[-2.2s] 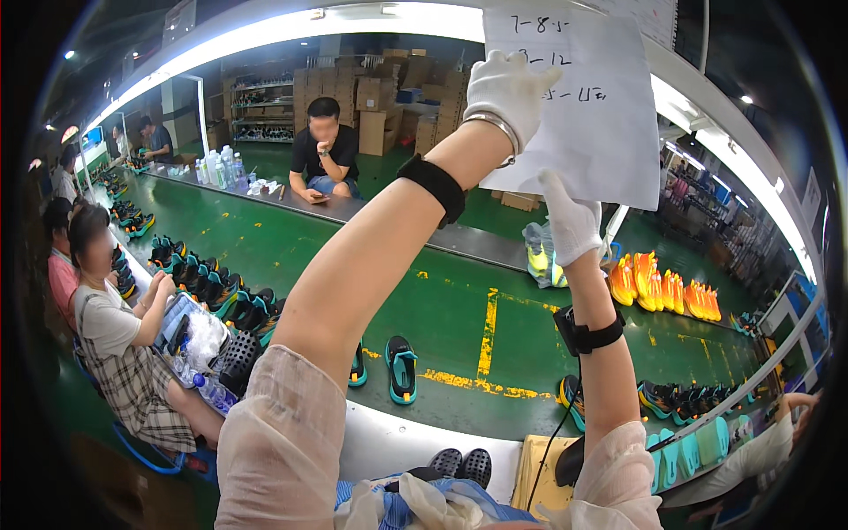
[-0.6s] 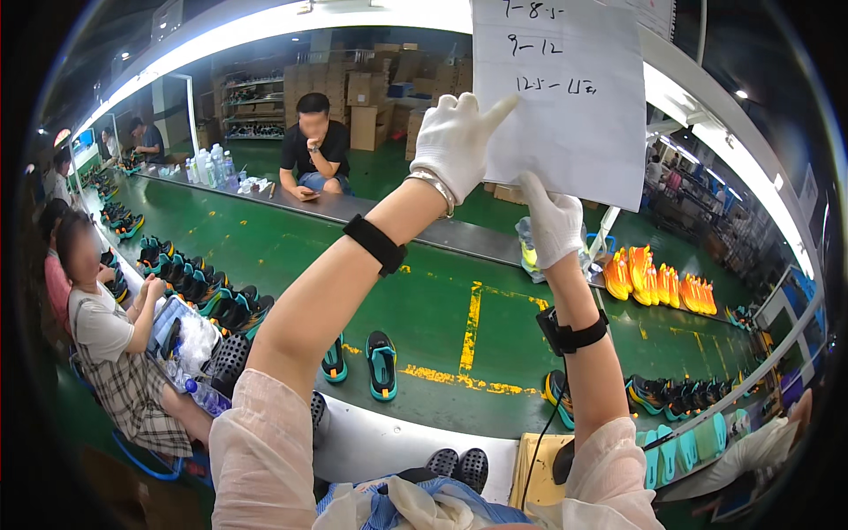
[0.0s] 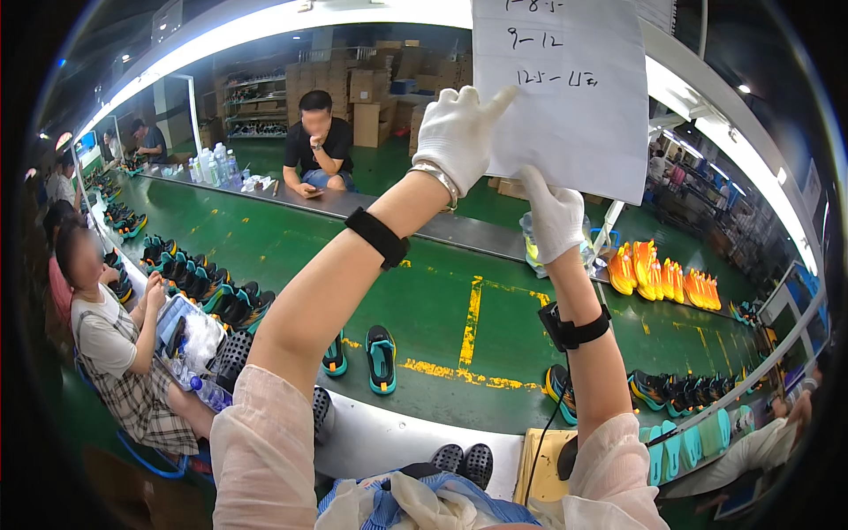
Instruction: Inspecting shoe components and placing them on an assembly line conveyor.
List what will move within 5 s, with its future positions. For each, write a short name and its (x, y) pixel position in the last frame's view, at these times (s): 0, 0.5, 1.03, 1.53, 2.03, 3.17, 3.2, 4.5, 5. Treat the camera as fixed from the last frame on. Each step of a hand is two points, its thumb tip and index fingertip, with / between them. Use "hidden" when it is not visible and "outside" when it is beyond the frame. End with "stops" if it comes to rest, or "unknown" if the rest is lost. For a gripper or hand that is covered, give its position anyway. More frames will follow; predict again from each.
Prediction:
left hand: (475, 124)/(510, 88) (487, 121)/(520, 87) (502, 155)/(513, 115) (495, 159)/(504, 123) (433, 147)/(456, 110) (473, 129)/(506, 88) (474, 125)/(508, 84) (511, 149)/(550, 117) (514, 152)/(549, 116)
right hand: (526, 172)/(517, 183) (531, 170)/(520, 178) (560, 158)/(546, 164) (558, 166)/(549, 158) (495, 175)/(485, 177) (542, 181)/(528, 195) (542, 183)/(530, 196) (581, 312)/(568, 297) (540, 447)/(537, 443)

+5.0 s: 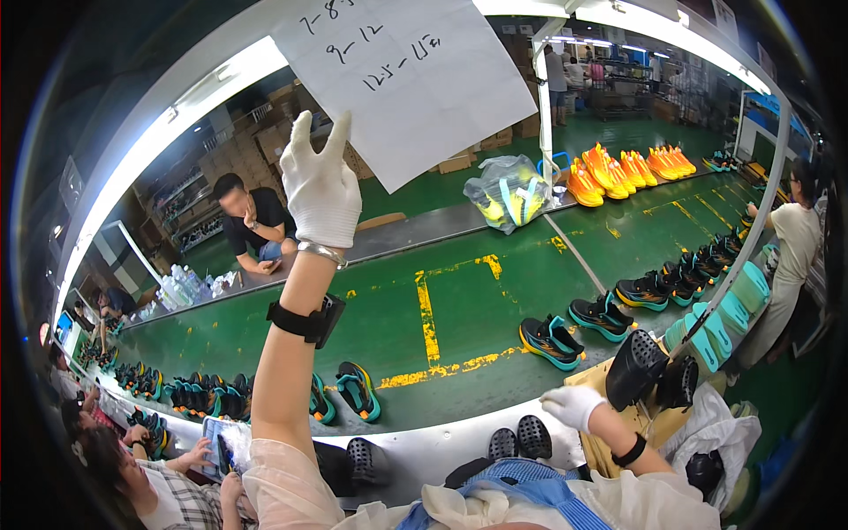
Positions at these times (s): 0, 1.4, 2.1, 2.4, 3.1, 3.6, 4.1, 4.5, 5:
left hand: (333, 168)/(344, 117) (369, 126)/(367, 77) (397, 163)/(400, 115) (493, 234)/(486, 159) (386, 63)/(389, 36) (422, 148)/(438, 117) (481, 358)/(489, 342) (518, 416)/(518, 403) (493, 443)/(490, 420)
right hand: (544, 407)/(543, 404) (554, 420)/(549, 416) (558, 424)/(554, 421) (555, 421)/(551, 420) (561, 421)/(556, 420) (560, 423)/(556, 421) (548, 436)/(547, 435) (557, 453)/(556, 451) (572, 429)/(571, 423)

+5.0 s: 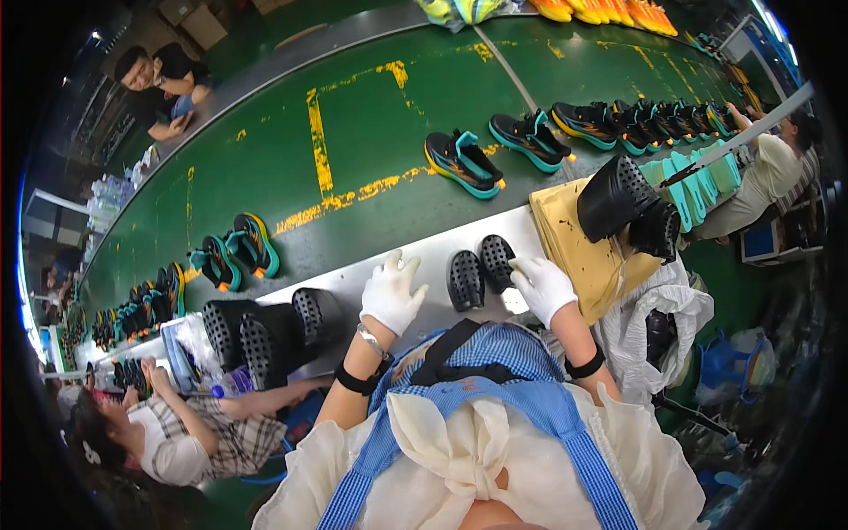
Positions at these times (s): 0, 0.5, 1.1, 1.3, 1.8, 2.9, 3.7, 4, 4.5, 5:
black and teal sneaker: (464, 163) (464, 163) (464, 163) (464, 163) (464, 163) (464, 163) (424, 163) (417, 159) (417, 164) (412, 166)
black perforated shoe insert: hidden hidden hidden hidden (466, 275) (497, 270) (460, 181) (443, 170) hidden hidden
stack of black shoe inserts: (465, 280) (468, 275) (468, 286) (465, 281) (479, 299) hidden (481, 284) stops
stack of black shoe inserts: (498, 261) (499, 261) (519, 270) (518, 265) (526, 264) (521, 256) stops
left hand: (422, 290)/(416, 259) (469, 309)/(477, 280) (474, 307)/(476, 284) (473, 306)/(472, 281) (478, 295)/(470, 268) (487, 239)/(486, 229) (458, 202)/(456, 190) (452, 196)/(448, 191) (459, 210)/(444, 201) (449, 211)/(445, 211)
right hand: (517, 276)/(515, 267) (507, 293)/(498, 269) (518, 295)/(517, 274) (516, 292)/(516, 272) (510, 285)/(510, 270) (536, 269)/(526, 268) (467, 179)/(486, 185) (452, 166)/(470, 167) (426, 187)/(440, 187) (421, 180)/(423, 178)

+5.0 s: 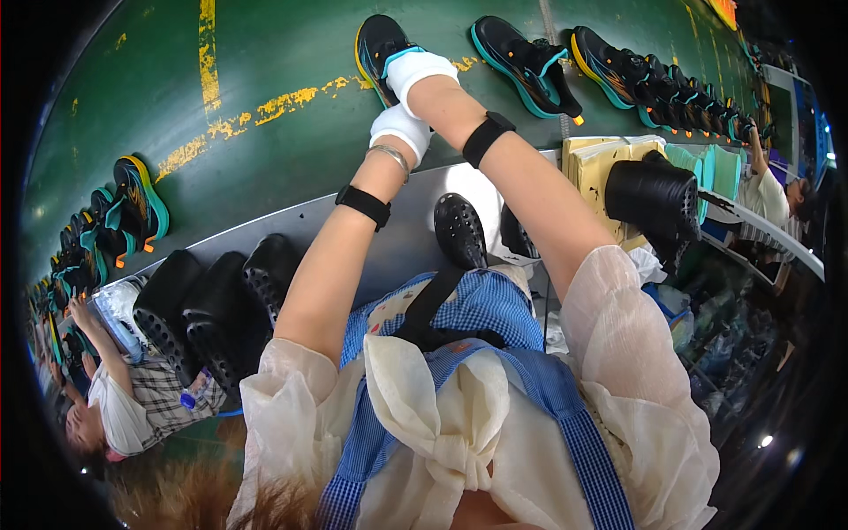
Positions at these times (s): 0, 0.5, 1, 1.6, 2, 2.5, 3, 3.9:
black and teal sneaker: (386, 56) (383, 77) (377, 85) stops
black and teal sneaker: (525, 68) (525, 68) (525, 68) (525, 68) (525, 68) (503, 66) (497, 72) (441, 64)
black and teal sneaker: hidden (647, 97) (647, 97) (647, 97) (647, 97) (647, 97) (647, 97) (625, 82)
black perforated shoe insert: hidden hidden hidden (559, 256) (572, 213) (568, 140) (512, 99) hidden
stack of black shoe inserts: (460, 231) (460, 231) (469, 230) (487, 229) (498, 229) stops
stack of black shoe inserts: (517, 233) (531, 221) (533, 224) (556, 230) stops
left hand: (426, 124)/(419, 120) (388, 139)/(385, 114) (480, 211)/(478, 187) (562, 237)/(559, 214) (572, 206)/(572, 188) (529, 123)/(521, 114) (517, 147)/(512, 131) (464, 126)/(456, 117)
right hand: (400, 85)/(400, 78) (539, 242)/(545, 219) (523, 256)/(531, 235) (569, 292)/(578, 257) (583, 251)/(586, 238) (583, 158)/(581, 162) (510, 105)/(520, 108) (635, 91)/(634, 97)

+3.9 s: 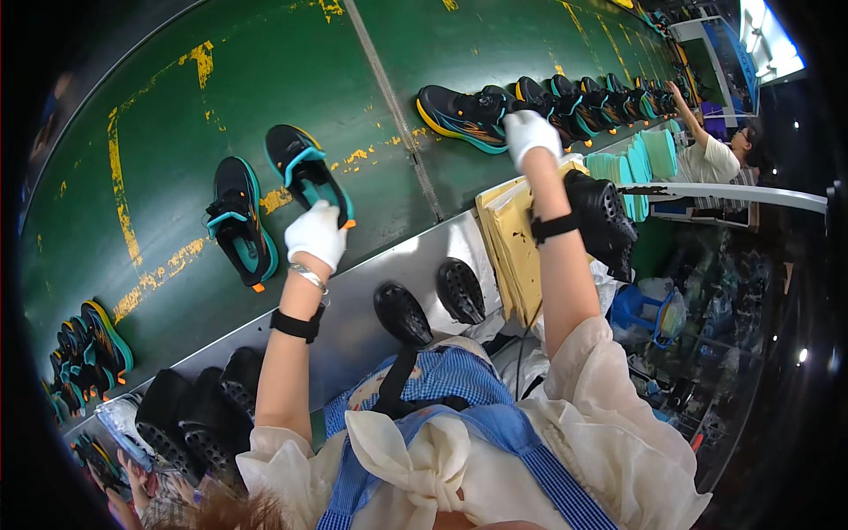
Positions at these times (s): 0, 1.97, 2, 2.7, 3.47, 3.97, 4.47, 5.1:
black and teal sneaker: (309, 172) (280, 193) stops
black and teal sneaker: (464, 117) (368, 171) (368, 169) (340, 163) (340, 163) (329, 162) (327, 161) (333, 178)
black and teal sneaker: (504, 109) (418, 181) stops
stack of black shoe inserts: (460, 290) (460, 290) (460, 290) (460, 290) (460, 290) (460, 290) (460, 290) (486, 280)
left hand: (343, 227)/(335, 221) (371, 134)/(367, 113) (367, 129)/(362, 111) (359, 250)/(346, 232) (362, 235)/(375, 234) (378, 225)/(364, 210) (371, 209)/(368, 208) (353, 238)/(351, 195)
right hand: (511, 117)/(516, 122) (436, 335)/(427, 314) (437, 335)/(427, 315) (444, 328)/(442, 316) (422, 306)/(435, 283) (362, 190)/(368, 181) (343, 183)/(346, 178) (488, 262)/(483, 251)

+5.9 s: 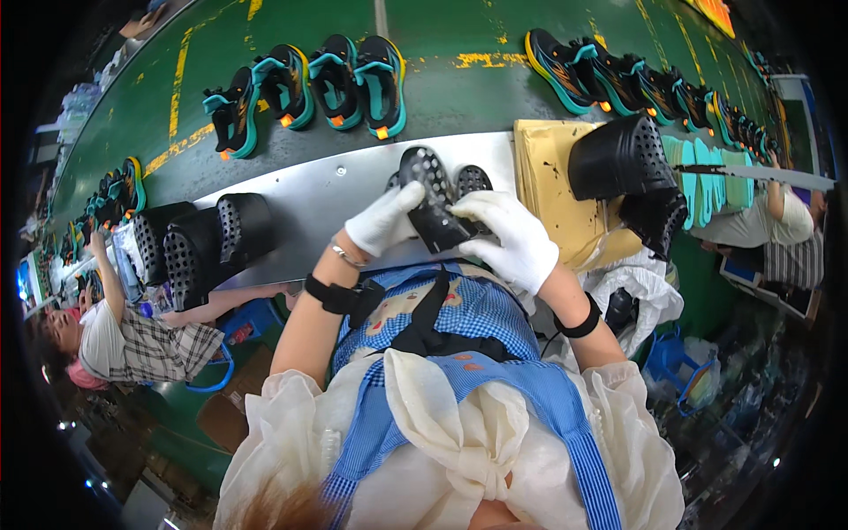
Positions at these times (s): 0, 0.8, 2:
black and teal sneaker: (380, 86) (374, 76) (341, 61)
black perforated shoe insert: (433, 199) (381, 111) hidden
left hand: (417, 186)/(443, 178) (378, 144)/(379, 122) (348, 117)/(361, 98)
right hand: (467, 249)/(460, 211) (386, 113)/(416, 133) (363, 106)/(368, 100)

